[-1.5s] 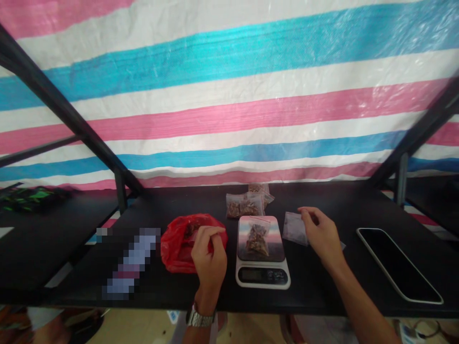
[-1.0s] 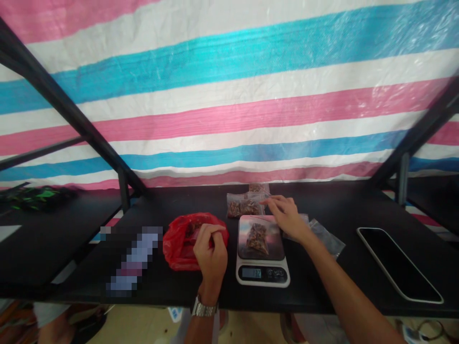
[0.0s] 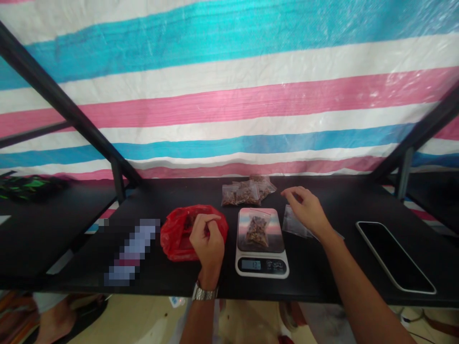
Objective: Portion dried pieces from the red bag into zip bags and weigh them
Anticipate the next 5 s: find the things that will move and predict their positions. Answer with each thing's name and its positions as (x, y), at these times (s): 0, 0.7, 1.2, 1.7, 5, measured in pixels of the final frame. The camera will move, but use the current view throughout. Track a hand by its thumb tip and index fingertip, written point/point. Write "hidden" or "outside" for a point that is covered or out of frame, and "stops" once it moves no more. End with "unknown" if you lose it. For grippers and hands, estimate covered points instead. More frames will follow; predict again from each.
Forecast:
open zip bag of dried pieces: (257, 229) (257, 229) (232, 235) (199, 247) (204, 228)
left hand: (210, 220)/(220, 222) (213, 221)/(224, 225) (240, 236)/(239, 228) (195, 238)/(209, 240) (200, 229)/(200, 223)
right hand: (286, 192)/(280, 196) (265, 211)/(263, 213) (237, 212)/(239, 219) (203, 244)/(196, 243) (228, 221)/(221, 219)

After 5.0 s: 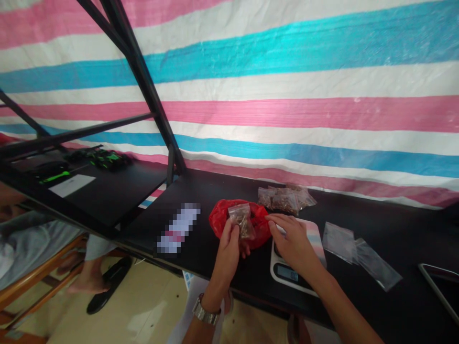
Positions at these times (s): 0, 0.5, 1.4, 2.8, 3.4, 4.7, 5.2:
open zip bag of dried pieces: (242, 222) (255, 227) (294, 237) (294, 238) (259, 241) (205, 221) (205, 221)
left hand: (243, 221)/(239, 216) (248, 229)/(255, 218) (255, 215)/(258, 214) (238, 220)/(247, 226) (268, 245)/(274, 241) (210, 215)/(215, 211) (211, 215)/(216, 213)
right hand: (270, 221)/(261, 218) (269, 218)/(263, 219) (324, 215)/(329, 231) (299, 217)/(295, 214) (267, 232)/(266, 234) (234, 207)/(237, 204) (234, 211)/(233, 210)

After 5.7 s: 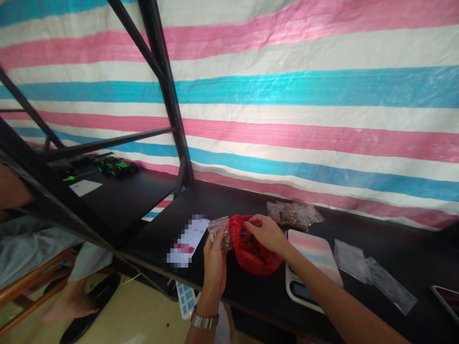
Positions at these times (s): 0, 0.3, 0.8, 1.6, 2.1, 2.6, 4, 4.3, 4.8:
open zip bag of dried pieces: (221, 235) (217, 232) (221, 235) (255, 244) (269, 237) (269, 239) (291, 246) (319, 257) (326, 253)
small clear plastic scoop cup: (246, 234) (251, 228) (246, 238) (279, 216) (275, 226) (274, 227) (245, 229) stops
left hand: (226, 227)/(225, 223) (223, 228)/(224, 228) (227, 227)/(227, 226) (265, 241)/(259, 237) (274, 244)/(264, 222) (273, 239)/(266, 225) (288, 257)/(284, 228) (301, 251)/(305, 232) (285, 239)/(290, 235)
right hand: (246, 222)/(246, 228) (251, 222)/(251, 224) (242, 226)/(243, 231) (285, 211)/(282, 213) (285, 225)/(283, 224) (282, 232)/(280, 225) (289, 249)/(280, 239) (315, 245)/(309, 254) (331, 232)/(331, 235)

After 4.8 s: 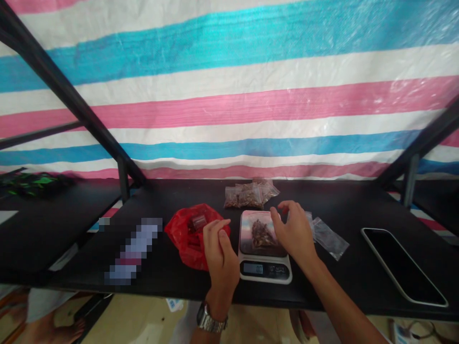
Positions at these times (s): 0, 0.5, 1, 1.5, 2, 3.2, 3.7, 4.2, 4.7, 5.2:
open zip bag of dried pieces: (263, 233) (263, 234) (263, 234) (263, 234) (207, 233) (206, 239) (200, 232) (261, 224) (264, 230) (264, 230)
left hand: (221, 230)/(230, 223) (209, 240)/(222, 236) (211, 240)/(225, 237) (221, 239)/(234, 239) (203, 232)/(211, 229) (203, 238)/(209, 231) (197, 234)/(204, 228) (227, 229)/(230, 220) (224, 234)/(234, 230) (209, 241)/(219, 241)
right hand: (274, 208)/(277, 210) (301, 197)/(302, 205) (295, 200)/(296, 207) (269, 210)/(267, 213) (210, 209)/(212, 203) (205, 230)/(201, 227) (206, 223)/(207, 217) (264, 208)/(269, 213) (297, 205)/(293, 204) (292, 208)/(285, 209)

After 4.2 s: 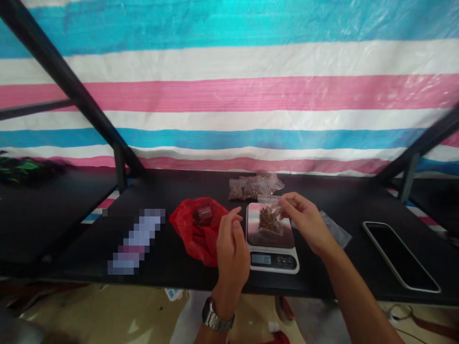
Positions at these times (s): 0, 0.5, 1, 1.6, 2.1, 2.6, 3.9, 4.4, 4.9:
open zip bag of dried pieces: (270, 215) (271, 221) (271, 221) (271, 221) (270, 229) (194, 254) (171, 257) (191, 250) (174, 255)
small clear plastic scoop cup: (204, 214) (204, 214) (204, 214) (204, 214) (204, 214) (204, 214) (209, 213) (201, 240) (207, 215)
left hand: (237, 219)/(239, 210) (234, 224)/(243, 221) (219, 231)/(229, 231) (219, 233)/(231, 233) (238, 237)/(241, 229) (206, 250)/(211, 245) (181, 239)/(178, 240) (197, 244)/(191, 231) (186, 236)/(179, 232)
right hand: (276, 199)/(278, 204) (305, 197)/(299, 197) (300, 201)/(292, 201) (286, 203)/(281, 201) (275, 206)/(274, 215) (206, 214)/(202, 216) (196, 214)/(203, 211) (194, 250)/(185, 253) (194, 223)/(195, 218)

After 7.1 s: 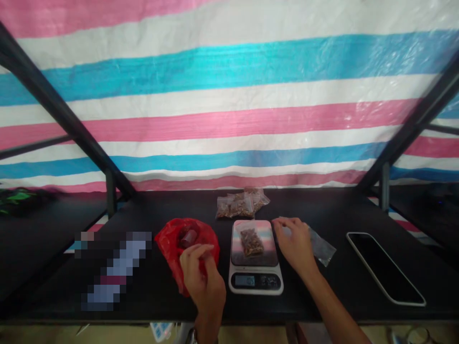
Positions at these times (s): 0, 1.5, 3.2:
open zip bag of dried pieces: (251, 241) (182, 251) (173, 252)
left hand: (208, 247)/(215, 245) (188, 251)/(193, 241) unknown
right hand: (277, 219)/(274, 220) (188, 243)/(184, 245) (185, 241)/(193, 232)

